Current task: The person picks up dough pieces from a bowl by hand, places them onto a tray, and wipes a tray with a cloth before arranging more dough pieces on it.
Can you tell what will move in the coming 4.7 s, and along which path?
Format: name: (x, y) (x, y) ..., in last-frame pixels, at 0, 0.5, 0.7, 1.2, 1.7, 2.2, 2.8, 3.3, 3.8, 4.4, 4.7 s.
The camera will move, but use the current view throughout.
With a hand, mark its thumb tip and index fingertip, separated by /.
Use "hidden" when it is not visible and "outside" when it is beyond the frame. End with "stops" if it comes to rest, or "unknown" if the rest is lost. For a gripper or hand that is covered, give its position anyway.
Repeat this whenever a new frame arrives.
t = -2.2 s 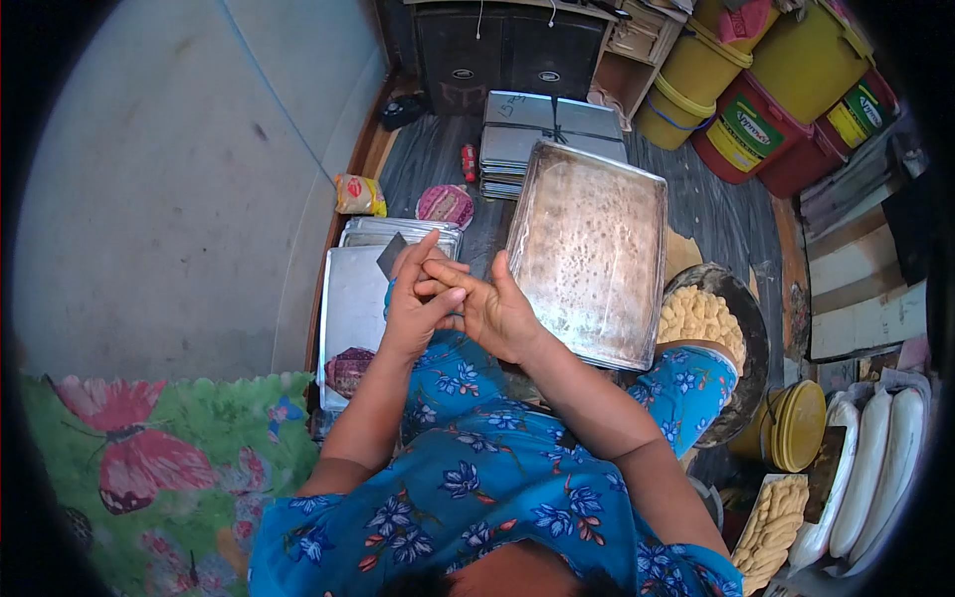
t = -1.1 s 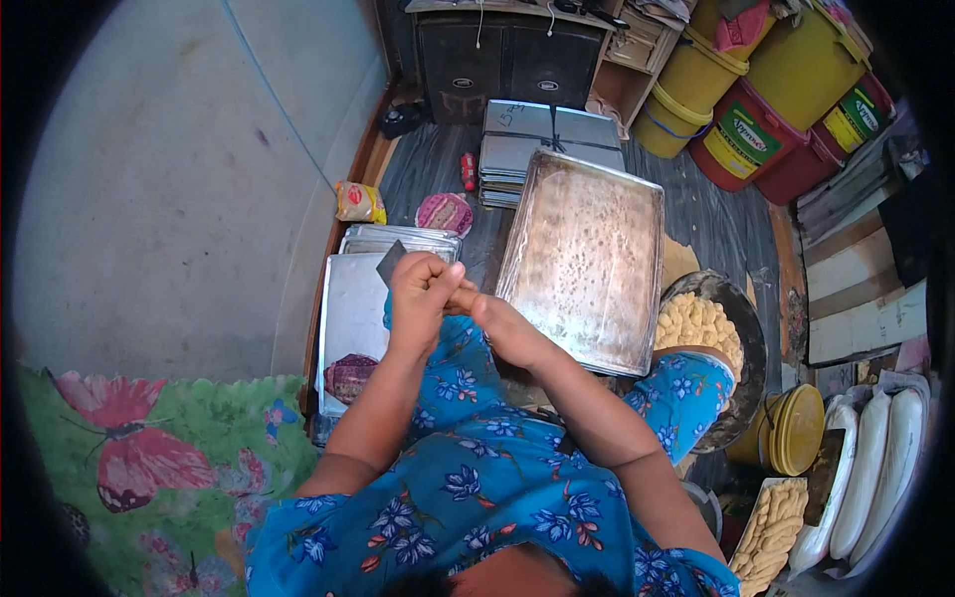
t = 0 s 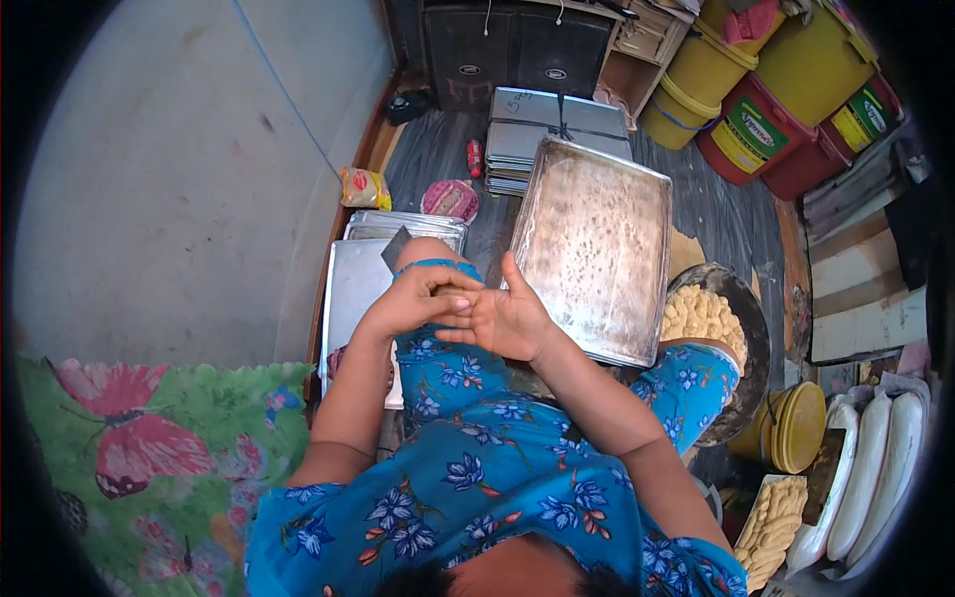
left hand: (469, 303)/(474, 293) (480, 297)/(478, 292) (489, 288)/(479, 286) (489, 282)/(493, 282) (497, 285)/(498, 283) (376, 219)/(383, 220) (426, 267)/(398, 229) (497, 232)/(491, 225) (519, 251)/(518, 244) (518, 266)/(508, 242) (519, 287)/(511, 246)
right hand: (513, 251)/(434, 290) (513, 252)/(436, 282) (518, 247)/(441, 268) (538, 241)/(448, 265) (525, 247)/(449, 261) (476, 234)/(521, 170) (444, 238)/(427, 233) (678, 267)/(692, 262) (650, 273)/(647, 281) (648, 272)/(671, 272) (691, 285)/(688, 280)

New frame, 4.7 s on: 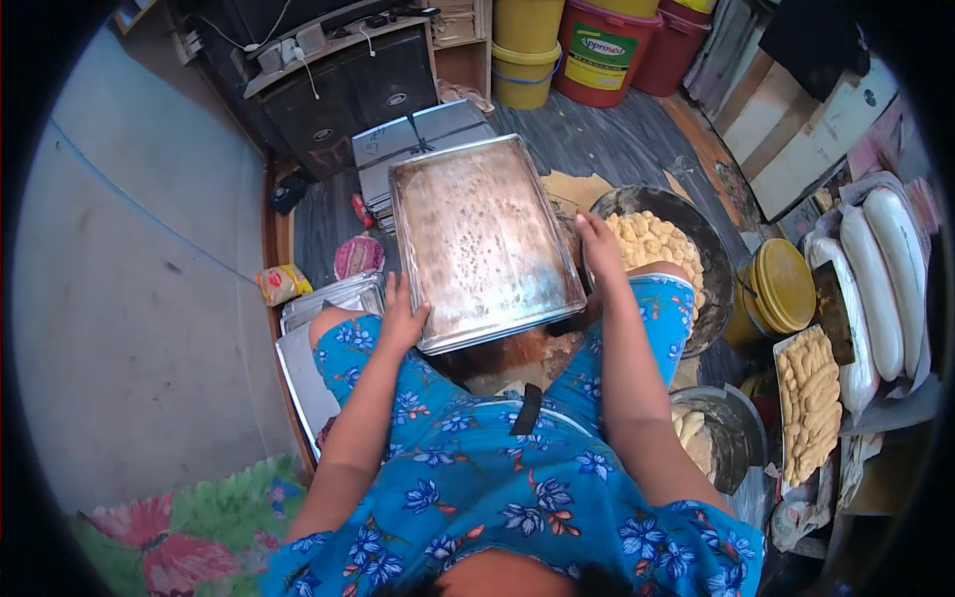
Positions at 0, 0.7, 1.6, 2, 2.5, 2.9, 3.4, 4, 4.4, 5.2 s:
left hand: (424, 305)/(401, 273) (551, 243)/(548, 214) (581, 207)/(571, 191) (672, 292)/(674, 275) (665, 294)/(664, 281) (659, 297)/(657, 287) (647, 290)/(644, 282) (646, 281)/(643, 275) stops
right hand: (575, 219)/(575, 216) (705, 304)/(701, 303) (644, 326)/(658, 314) (639, 312)/(654, 302) (660, 322)/(678, 312) (669, 325)/(677, 317) (661, 309)/(669, 302) (683, 314)/(685, 308) (657, 322)/(661, 314) (619, 291)/(628, 282)

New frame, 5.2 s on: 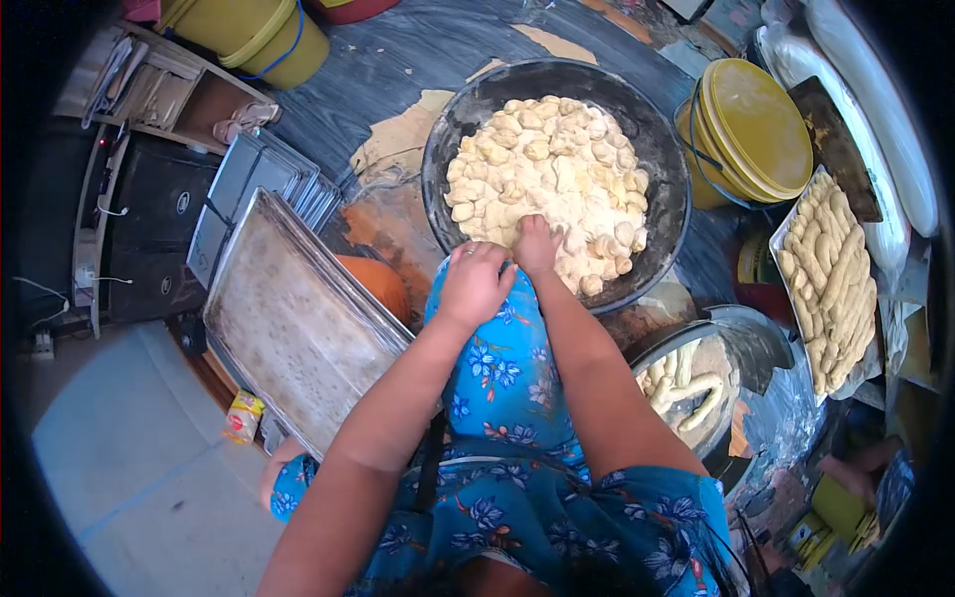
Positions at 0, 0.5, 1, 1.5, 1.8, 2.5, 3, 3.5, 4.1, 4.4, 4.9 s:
left hand: (512, 269)/(505, 258) (511, 265)/(505, 254) (511, 263)/(504, 255) (510, 262)/(501, 255) (509, 262)/(502, 254) (497, 252)/(492, 246) stops
right hand: (517, 242)/(524, 222) (536, 200)/(534, 186) (549, 189)/(552, 177) (556, 195)/(561, 186) (560, 202)/(560, 193) (562, 189)/(594, 180) (579, 213)/(595, 188) (562, 223)/(557, 210) (573, 218)/(572, 198) (569, 236)/(570, 216) (566, 244)/(568, 229)

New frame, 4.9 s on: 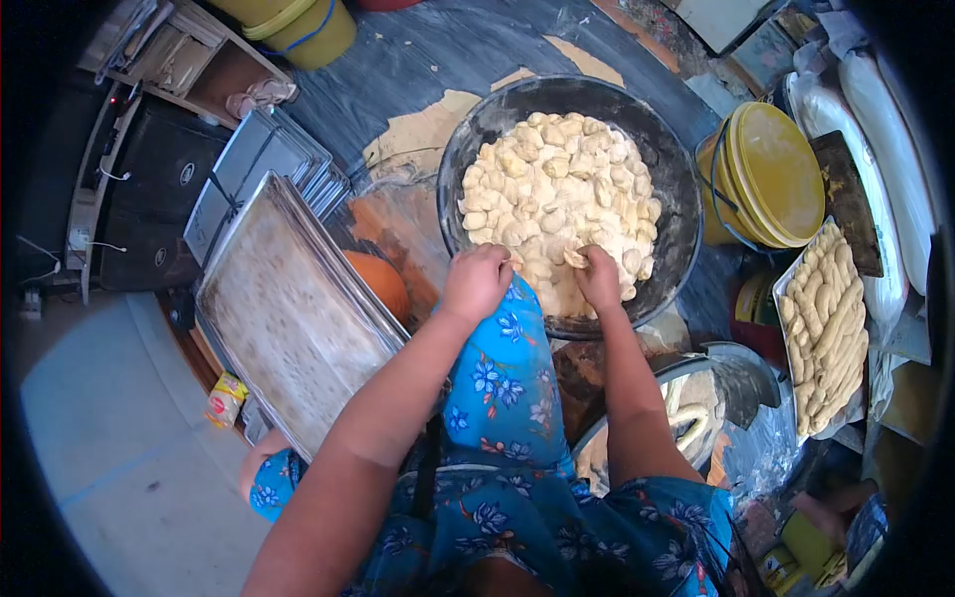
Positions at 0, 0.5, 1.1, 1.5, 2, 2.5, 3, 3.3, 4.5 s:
right hand: (576, 267)/(580, 251) (592, 247)/(604, 233) (592, 238)/(611, 221) (607, 253)/(611, 246) (591, 263)/(590, 257) (594, 241)/(611, 216) (601, 242)/(609, 238) (625, 251)/(634, 249) (624, 266)/(627, 267)

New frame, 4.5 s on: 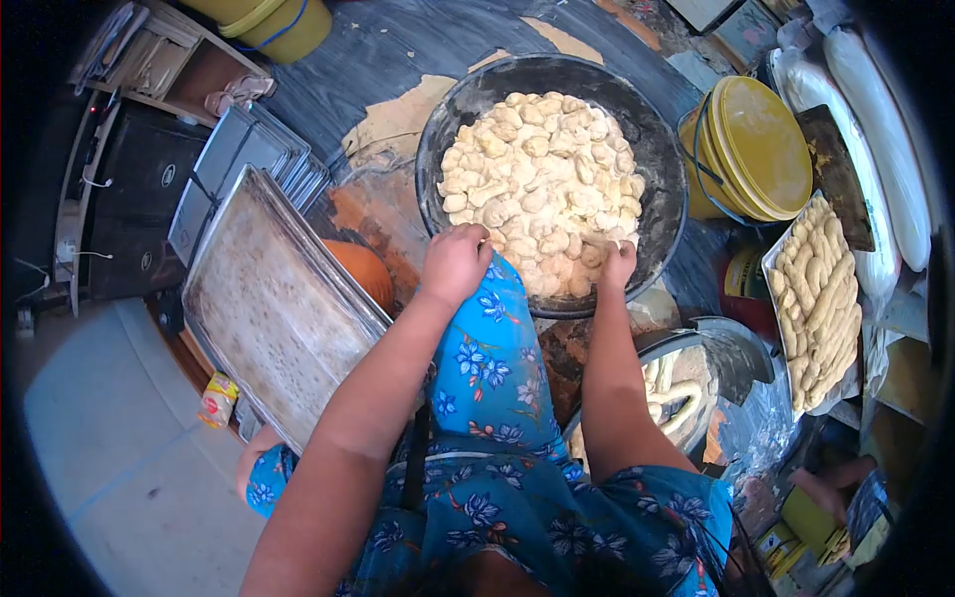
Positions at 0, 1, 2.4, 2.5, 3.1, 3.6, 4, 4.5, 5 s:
right hand: (608, 242)/(612, 244) (607, 229)/(619, 220) (584, 202)/(590, 192) (586, 190)/(601, 184) (539, 198)/(570, 168) (463, 245)/(461, 215) (520, 160)/(547, 145) (523, 248)/(535, 213) (463, 219)/(469, 197)

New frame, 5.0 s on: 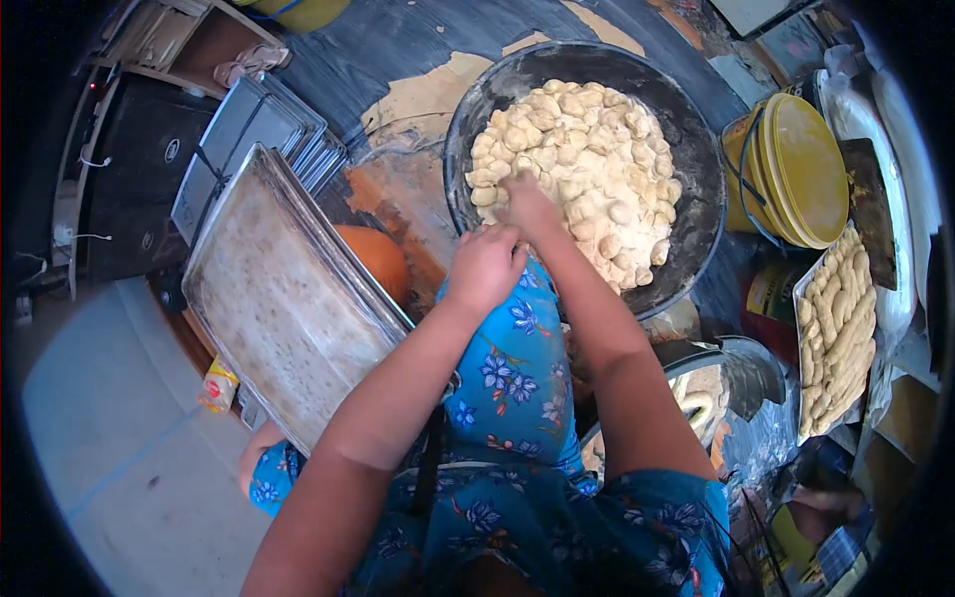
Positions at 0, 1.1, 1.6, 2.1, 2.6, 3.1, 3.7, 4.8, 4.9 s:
handful of dough pieces: hidden hidden hidden hidden hidden (554, 225) (582, 222) (283, 382) (283, 382)
left hand: (522, 250)/(518, 239) (525, 247)/(520, 237) (524, 248)/(520, 238) (522, 248)/(516, 241) (524, 248)/(518, 239) (523, 248)/(519, 240) (519, 250)/(516, 245) (308, 419)/(282, 404) (311, 417)/(293, 402)
right hand: (494, 214)/(502, 189) (482, 223)/(477, 183) (529, 230)/(548, 192) (506, 194)/(530, 160) (550, 232)/(577, 194) (539, 261)/(542, 217) (580, 221)/(599, 195) (338, 416)/(294, 379) (348, 415)/(307, 378)

